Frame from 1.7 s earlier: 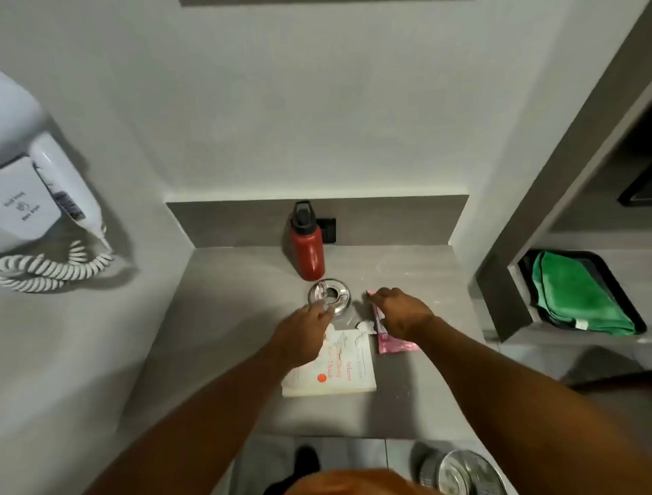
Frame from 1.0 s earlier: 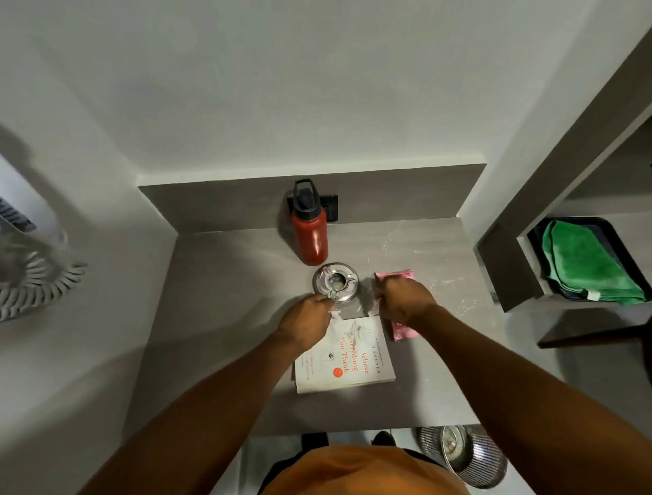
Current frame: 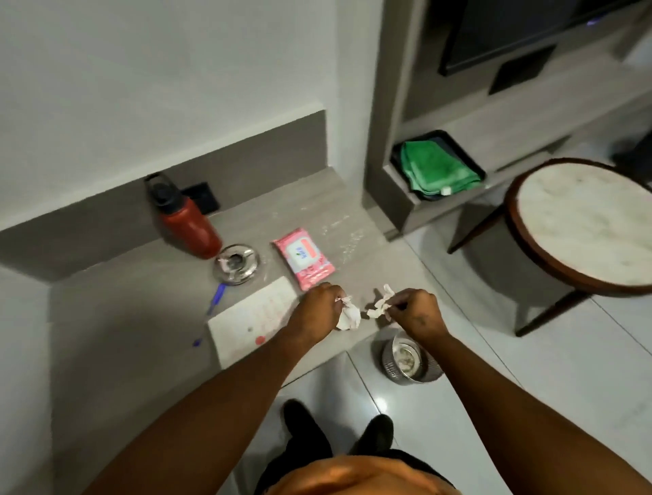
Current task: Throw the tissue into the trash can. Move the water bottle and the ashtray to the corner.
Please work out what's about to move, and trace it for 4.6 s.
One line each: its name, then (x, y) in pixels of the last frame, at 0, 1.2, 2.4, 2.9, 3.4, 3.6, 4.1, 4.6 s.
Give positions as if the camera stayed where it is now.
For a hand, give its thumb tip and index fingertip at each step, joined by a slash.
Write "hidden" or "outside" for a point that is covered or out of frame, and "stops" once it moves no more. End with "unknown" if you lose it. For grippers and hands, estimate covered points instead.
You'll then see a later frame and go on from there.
crumpled white tissue: (348, 315) (439, 343) hidden hidden hidden hidden hidden hidden
red water bottle: (186, 220) hidden (184, 219) (76, 244) (23, 264) (35, 271) stops
round metal ashtray: (236, 263) (236, 263) (236, 263) hidden hidden hidden (236, 263) (136, 265)
left hand: (338, 302)/(343, 298) (442, 350)/(439, 341) (197, 240)/(154, 218) (91, 251)/(53, 238) (34, 263)/outside (94, 282)/(54, 293) (221, 266)/(219, 260) (127, 274)/(115, 271)
right hand: (391, 314)/(387, 311) (456, 349)/(455, 341) (199, 205)/(197, 209) (84, 231)/(75, 243) (36, 247)/(39, 257) (112, 240)/(122, 241) (244, 258)/(249, 257) (147, 257)/(141, 249)

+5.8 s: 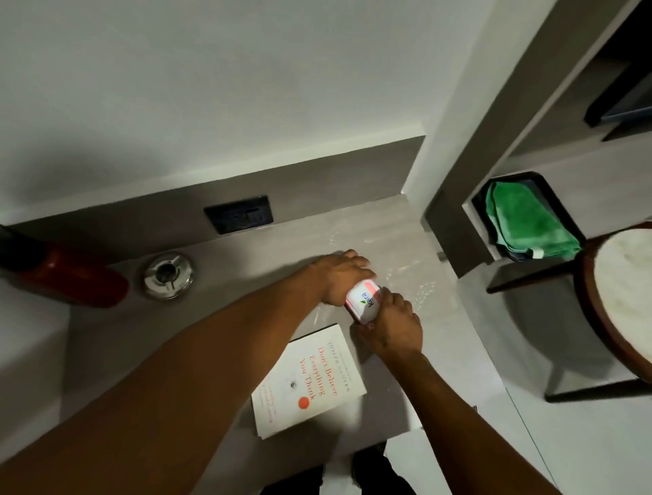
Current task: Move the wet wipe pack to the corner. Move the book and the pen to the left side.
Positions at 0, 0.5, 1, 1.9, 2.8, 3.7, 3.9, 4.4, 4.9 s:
pink wet wipe pack: (364, 299) (266, 289) (116, 339) (130, 334) stops
white paperback book: (307, 381) (307, 381) (307, 381) (307, 379) (165, 413) (92, 455) (92, 462) stops
blue capped pen: (245, 354) (245, 354) (245, 354) (245, 354) (245, 354) (245, 354) (247, 351) (211, 351) (96, 448)
left hand: (349, 307)/(371, 278) (248, 307)/(258, 274) (100, 353)/(94, 321) (281, 400)/(263, 354) (122, 471)/(118, 469) (108, 485)/(88, 484) (217, 388)/(206, 375) (207, 379)/(200, 369) (119, 463)/(95, 468)
right hand: (350, 325)/(381, 292) (269, 316)/(274, 261) (126, 359)/(106, 309) (304, 370)/(294, 331) (179, 370)/(178, 364) (178, 364)/(170, 352) (264, 336)/(253, 323) (219, 340)/(209, 328) (114, 426)/(86, 417)

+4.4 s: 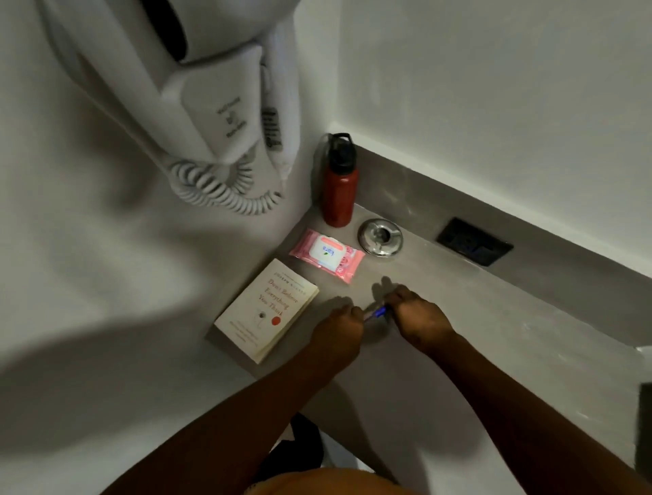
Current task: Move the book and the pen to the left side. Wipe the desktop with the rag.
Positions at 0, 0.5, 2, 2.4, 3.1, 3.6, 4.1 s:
blue capped pen: (374, 314) (275, 302) hidden hidden hidden (256, 306) (256, 306)
green rag: outside outside outside outside outside (378, 398) (392, 414)
left hand: (357, 330)/(356, 318) (278, 324)/(261, 312) outside outside outside (372, 371)/(379, 367) (340, 361)/(348, 334)
right hand: (389, 314)/(385, 298) (291, 301)/(281, 279) outside outside outside (408, 434)/(412, 411) (356, 384)/(378, 362)

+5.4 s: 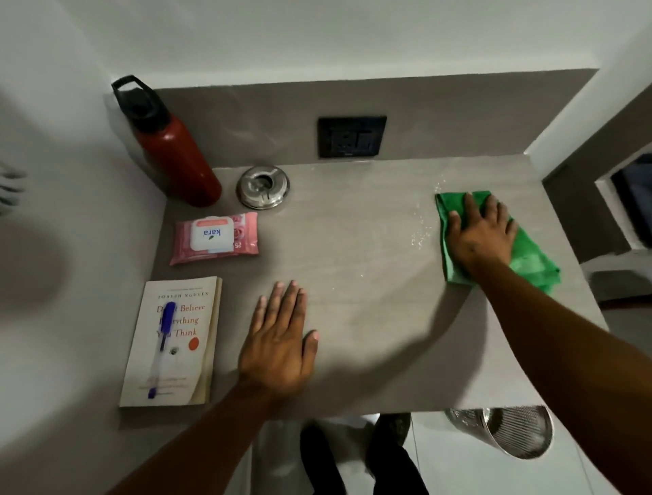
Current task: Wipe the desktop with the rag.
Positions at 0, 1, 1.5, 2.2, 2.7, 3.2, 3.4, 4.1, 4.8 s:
green rag: (491, 243) (427, 268) (400, 265) (522, 300) (574, 331) (565, 273) (535, 204) (495, 194) (448, 194)
left hand: (313, 331)/(299, 290) (313, 331)/(300, 291) (312, 330)/(298, 291) (325, 327)/(310, 288) (367, 301)/(348, 265) (386, 284)/(369, 247) (385, 286)/(368, 247) (388, 287)/(370, 249) (390, 285)/(371, 248)
right hand: (453, 215)/(470, 199) (382, 261)/(385, 241) (358, 262)/(358, 241) (477, 271)/(487, 251) (528, 293)/(543, 277) (528, 242)/(541, 231) (499, 179)/(511, 168) (452, 186)/(454, 167) (412, 194)/(405, 177)

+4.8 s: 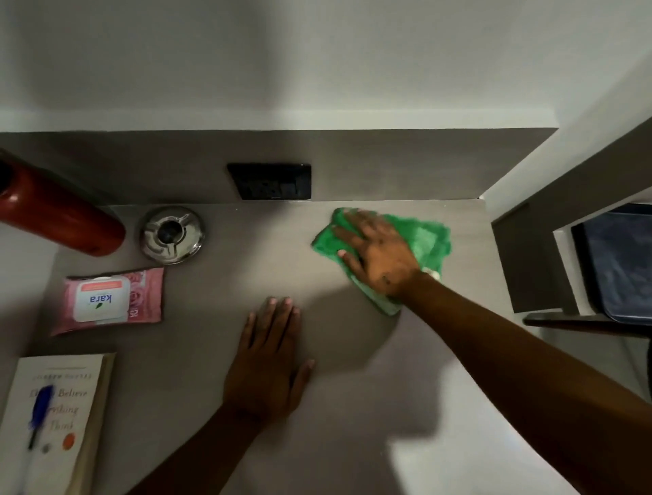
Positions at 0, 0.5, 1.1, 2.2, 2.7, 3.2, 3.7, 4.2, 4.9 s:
green rag: (385, 253) (353, 268) (461, 348) (510, 444) (483, 259) (501, 381) (333, 470) (353, 451) (230, 418)
left hand: (311, 360)/(296, 312) (308, 357)/(297, 311) (300, 351)/(293, 310) (322, 369)/(305, 318) (343, 356)/(331, 304) (344, 359)/(332, 305) (255, 385)/(266, 335) (251, 373)/(259, 327) (263, 414)/(232, 372)
right hand: (346, 249)/(342, 224) (306, 270)/(303, 241) (410, 340)/(413, 305) (493, 411)/(520, 398) (465, 227)/(481, 214) (464, 353)/(481, 329) (288, 453)/(316, 419) (312, 420)/(342, 390) (388, 396)/(411, 358)

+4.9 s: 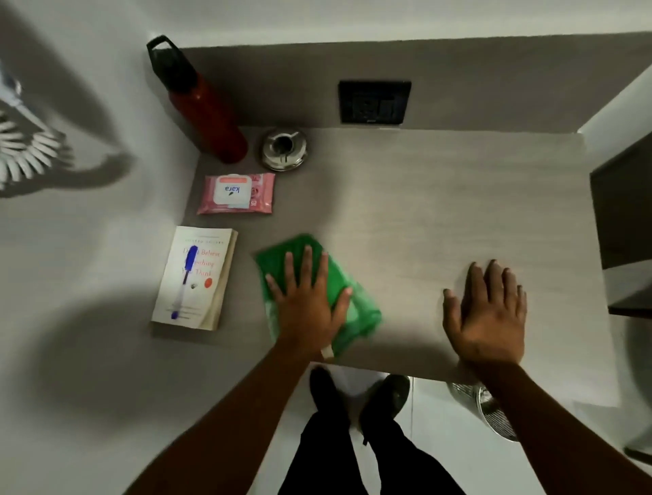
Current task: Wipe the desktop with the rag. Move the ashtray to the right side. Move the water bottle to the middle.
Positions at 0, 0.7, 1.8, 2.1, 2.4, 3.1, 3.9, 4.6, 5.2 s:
round metal ashtray: (283, 149) (283, 149) (283, 149) (283, 149) (283, 149) (286, 145) (533, 150) (559, 136) (518, 138)
green rag: (316, 296) (377, 217) outside outside outside outside outside outside hidden
left hand: (345, 292)/(321, 260) (403, 216)/(391, 189) outside outside outside (281, 160)/(268, 130) (511, 165)/(511, 144) (475, 160)/(462, 135) (221, 153)/(200, 139)
right hand: (455, 294)/(481, 269) (469, 295)/(481, 268) outside outside outside (296, 158)/(305, 148) (545, 166)/(554, 159) (535, 155)/(547, 143) (244, 134)/(245, 127)

